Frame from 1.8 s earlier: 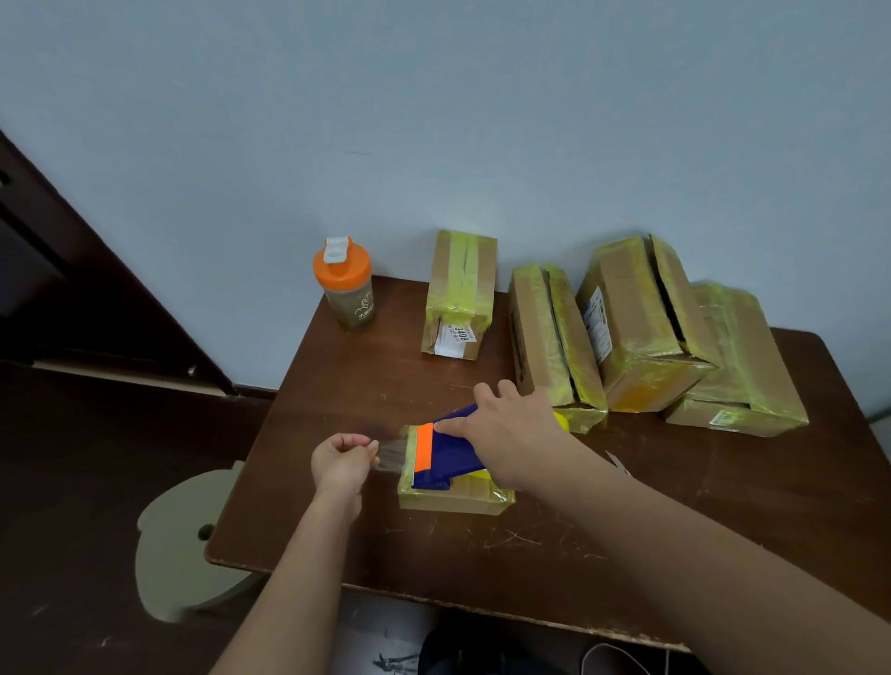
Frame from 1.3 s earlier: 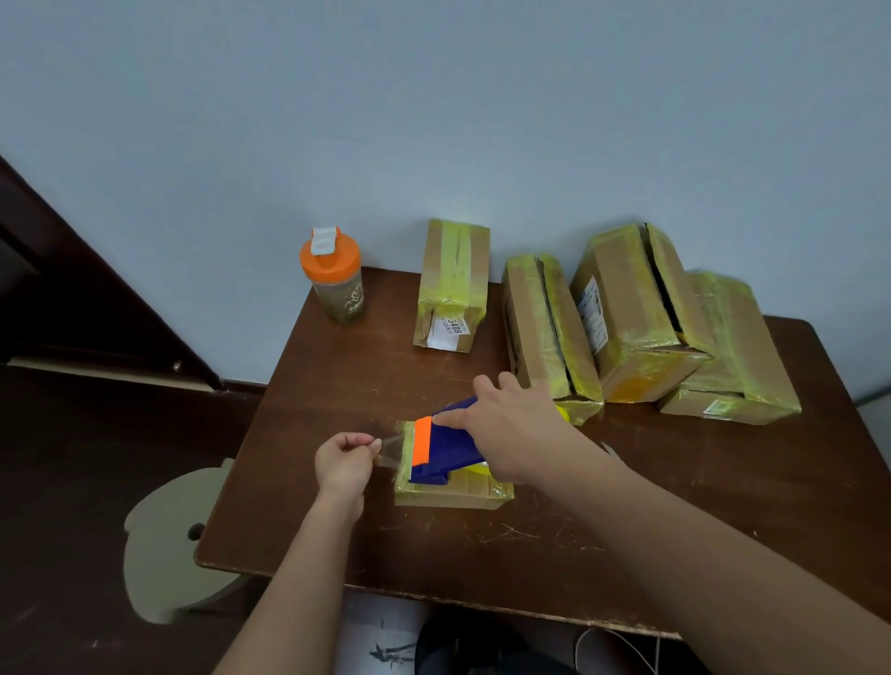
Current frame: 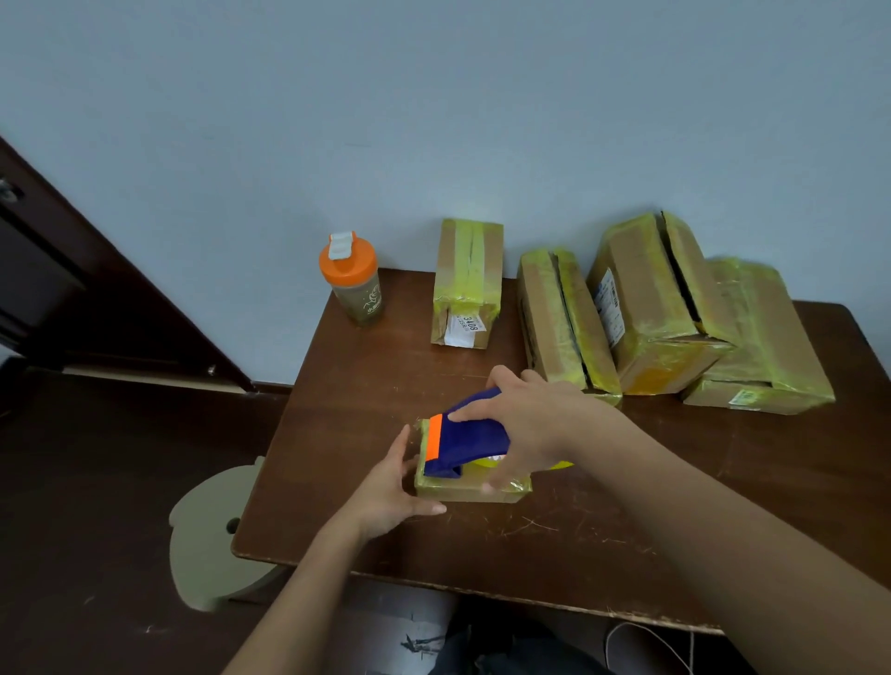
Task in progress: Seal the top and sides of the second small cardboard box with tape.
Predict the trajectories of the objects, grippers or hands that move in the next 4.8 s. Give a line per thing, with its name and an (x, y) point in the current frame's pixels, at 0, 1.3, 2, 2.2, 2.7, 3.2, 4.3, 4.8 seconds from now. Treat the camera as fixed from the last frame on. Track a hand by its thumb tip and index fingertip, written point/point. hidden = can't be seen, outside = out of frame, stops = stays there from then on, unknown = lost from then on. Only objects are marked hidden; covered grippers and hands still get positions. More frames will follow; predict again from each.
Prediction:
small cardboard box: (471, 477) (473, 449) (461, 454) (459, 455) (459, 454) (464, 452) (445, 444) (454, 443)
blue and orange tape dispenser with yellow tape: (477, 438) (554, 438) (534, 443) (526, 445) (528, 453) (528, 453) (541, 455) (551, 472)
left hand: (445, 511)/(408, 424) (438, 485)/(431, 401) (422, 476)/(443, 392) (418, 475)/(420, 384) (442, 471)/(428, 411) (463, 471)/(439, 415) (433, 459)/(439, 412) (462, 477)/(459, 417)
right hand: (478, 481)/(447, 404) (580, 440)/(521, 382) (547, 452)/(507, 387) (537, 457)/(498, 392) (540, 465)/(502, 400) (541, 467)/(503, 403) (554, 485)/(524, 408) (563, 506)/(541, 431)

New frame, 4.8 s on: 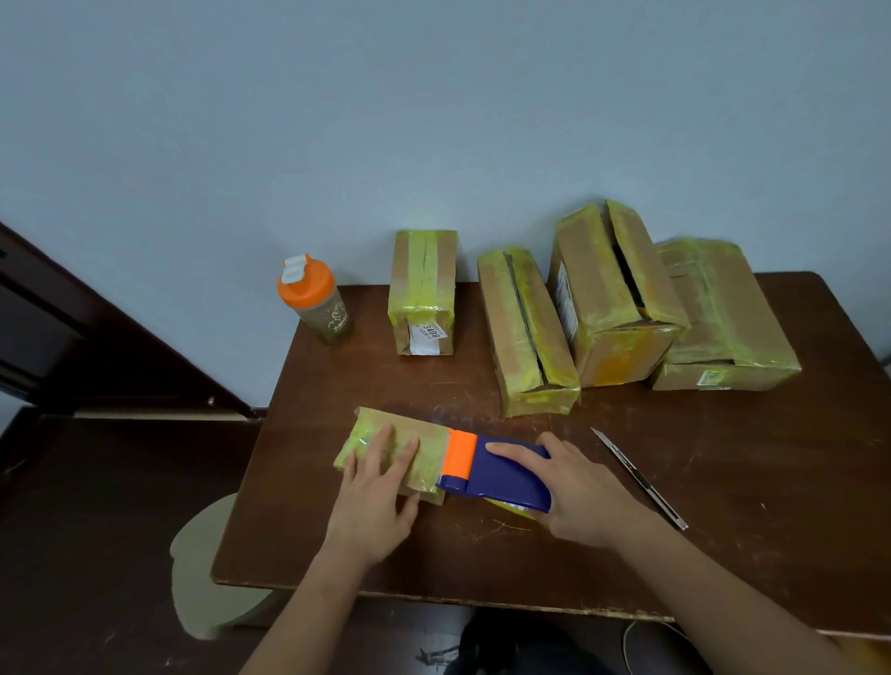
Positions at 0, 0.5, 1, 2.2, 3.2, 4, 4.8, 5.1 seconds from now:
blue and orange tape dispenser with yellow tape: (503, 473) (489, 473) (492, 474) (523, 503) (518, 510) (534, 545) (574, 519) (574, 519)
left hand: (420, 485)/(413, 426) (447, 481)/(412, 422) (437, 478)/(417, 417) (434, 485)/(424, 419) (442, 467)/(427, 423) stops
right hand: (518, 506)/(488, 433) (493, 502)/(480, 430) (507, 499)/(463, 423) (523, 530)/(495, 444) (497, 495)/(491, 463) (515, 519)/(525, 506) (470, 477)/(482, 470) (464, 473)/(441, 486)

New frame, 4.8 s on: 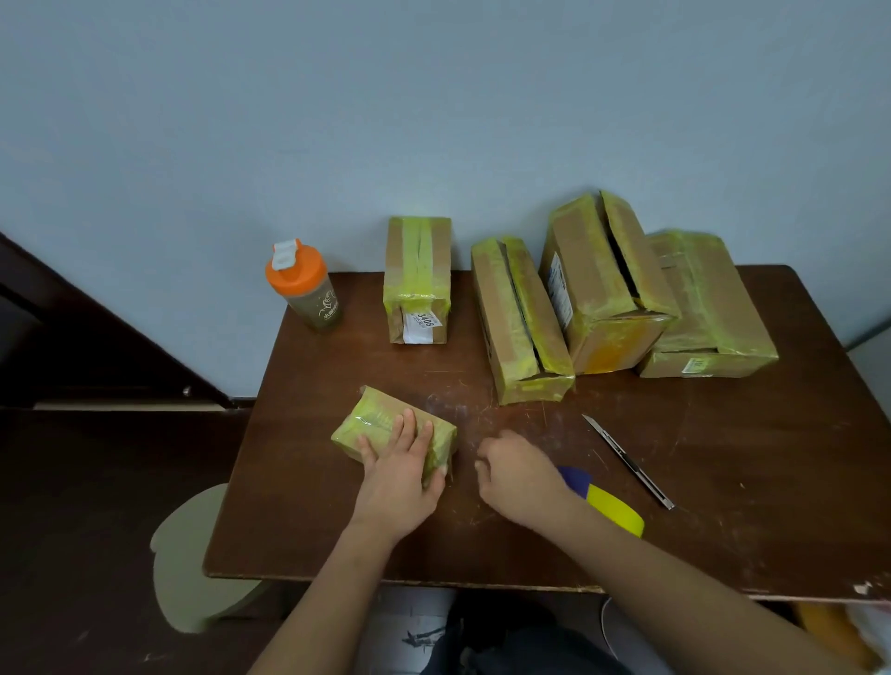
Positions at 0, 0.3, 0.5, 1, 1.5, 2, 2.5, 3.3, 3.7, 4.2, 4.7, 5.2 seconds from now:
small cardboard box: (395, 433) (397, 432) (396, 432) (395, 434) (402, 436) (404, 437) (440, 425) (446, 423) stops
blue and orange tape dispenser with yellow tape: (588, 497) (588, 497) (588, 497) (588, 497) (588, 497) (588, 497) (588, 497) (588, 497) (588, 497) (537, 505) (554, 504) (560, 493)
left hand: (442, 461)/(427, 413) (442, 461)/(428, 411) (438, 464)/(426, 412) (435, 478)/(427, 409) (381, 428)/(381, 395) (388, 414)/(374, 390) (429, 438)/(421, 407) (448, 411)/(440, 369) (446, 412)/(438, 370) (460, 427)/(455, 389) (459, 455)/(473, 443) (472, 486)/(479, 506)
right hand: (472, 463)/(482, 457) (464, 460)/(441, 474) (459, 459)/(450, 462) (459, 457)/(446, 470) (457, 458)/(467, 445) (425, 445)/(462, 388) (447, 446)/(458, 388) (471, 414)/(445, 371) (490, 390)/(479, 381) (511, 528)/(517, 443) (544, 529)/(518, 454) (566, 500)/(519, 440)

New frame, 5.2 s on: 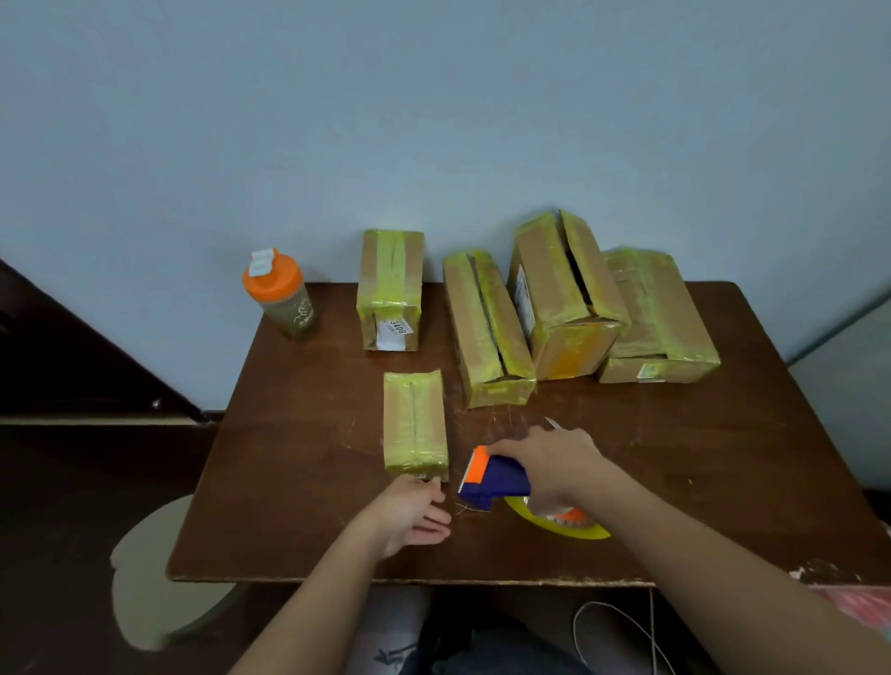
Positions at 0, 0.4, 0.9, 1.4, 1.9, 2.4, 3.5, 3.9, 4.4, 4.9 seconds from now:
blue and orange tape dispenser with yellow tape: (519, 486) (537, 490) (517, 475) (522, 474) (521, 456) (512, 452) (504, 457) (501, 461) (480, 474) (488, 472)
left hand: (438, 482)/(445, 503) (468, 470)/(478, 470) (427, 445)/(438, 436) (353, 436)/(358, 434) (373, 448)/(378, 448) (365, 450)/(369, 448) (386, 445)/(390, 440) (394, 465)/(402, 447) (387, 487)/(400, 450) (395, 483)/(416, 427)
right hand: (525, 492)/(482, 437) (549, 503)/(491, 437) (524, 496)/(479, 419) (529, 492)/(479, 424) (545, 467)/(481, 411) (537, 462)/(473, 410) (524, 475)/(467, 420) (517, 476)/(467, 421) (492, 491)/(449, 429) (499, 497)/(457, 428)

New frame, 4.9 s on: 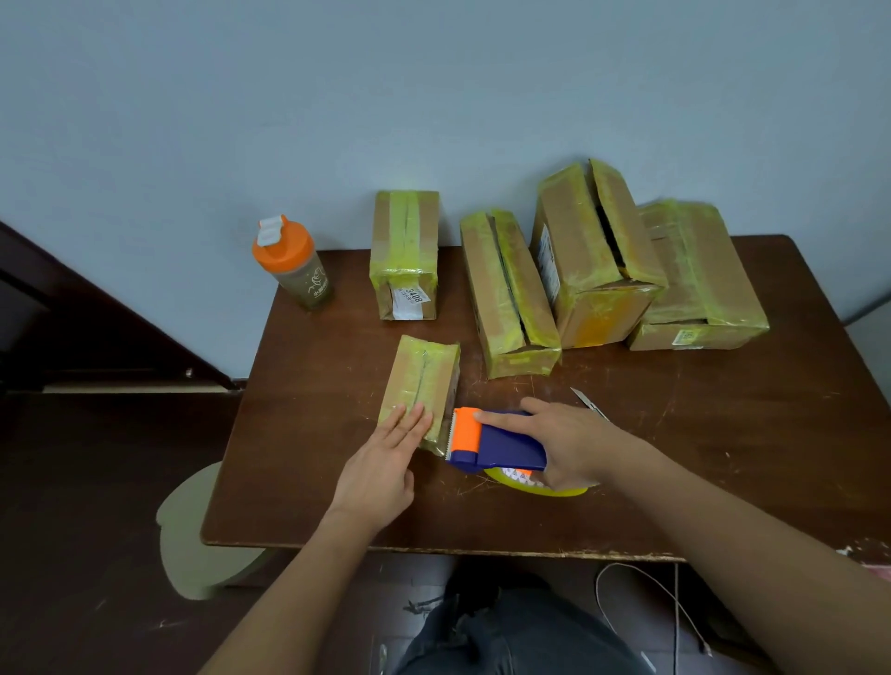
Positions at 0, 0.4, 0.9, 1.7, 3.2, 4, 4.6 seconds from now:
small cardboard box: (419, 394) (422, 394) (417, 395) (411, 398) (402, 399) stops
blue and orange tape dispenser with yellow tape: (508, 447) (516, 452) (523, 461) (561, 464) stops
left hand: (412, 456)/(432, 401) (419, 456)/(434, 400) (422, 461)/(445, 401) (369, 439)/(367, 407) (402, 453)/(405, 432) (389, 464)/(397, 430) (375, 454)/(402, 428)
right hand: (520, 472)/(475, 402) (532, 474)/(479, 410) (518, 452)/(512, 440) (462, 441)/(446, 401) (424, 444)/(425, 437) (442, 444)/(422, 433) (461, 436)/(426, 424)

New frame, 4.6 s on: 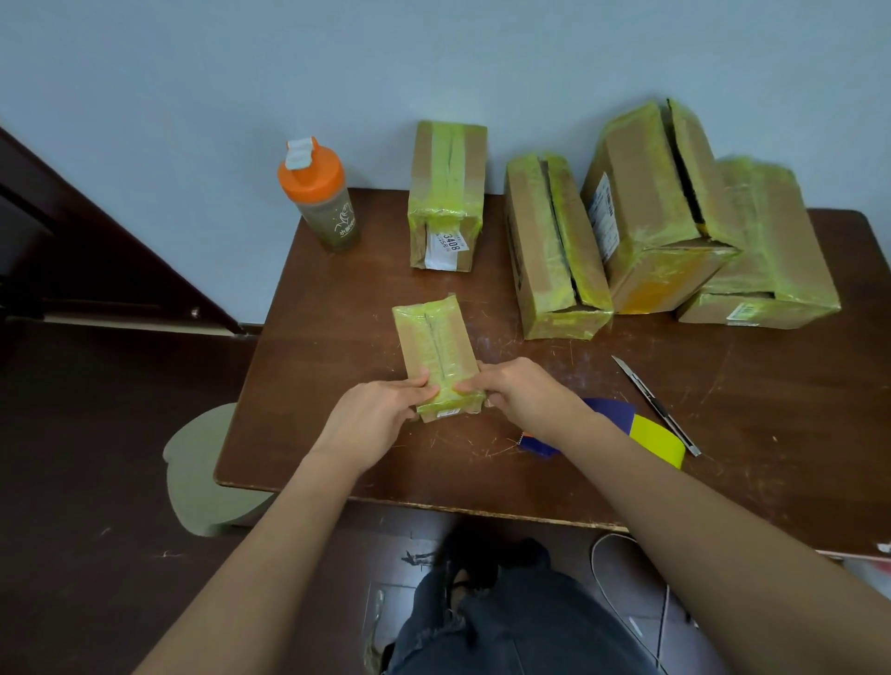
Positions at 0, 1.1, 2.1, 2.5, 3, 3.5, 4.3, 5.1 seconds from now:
small cardboard box: (439, 358) (436, 351) (446, 358) (447, 344) (451, 334) (464, 343) (468, 333) (468, 333)
blue and orange tape dispenser with yellow tape: (617, 430) (617, 430) (617, 430) (617, 430) (617, 430) (588, 432) (588, 438) (579, 350)
left hand: (407, 407)/(436, 383) (424, 424)/(431, 398) (417, 364)/(402, 332) (480, 412)/(453, 386) (449, 381)/(450, 352) (436, 380)/(456, 347) (467, 390)/(478, 384) (496, 329)/(508, 350)
right hand: (498, 396)/(461, 381) (465, 397)/(465, 398) (506, 380)/(479, 320) (505, 379)/(485, 367) (496, 376)/(491, 380) (563, 475)/(549, 379) (589, 453)/(553, 406) (590, 358)/(535, 294)

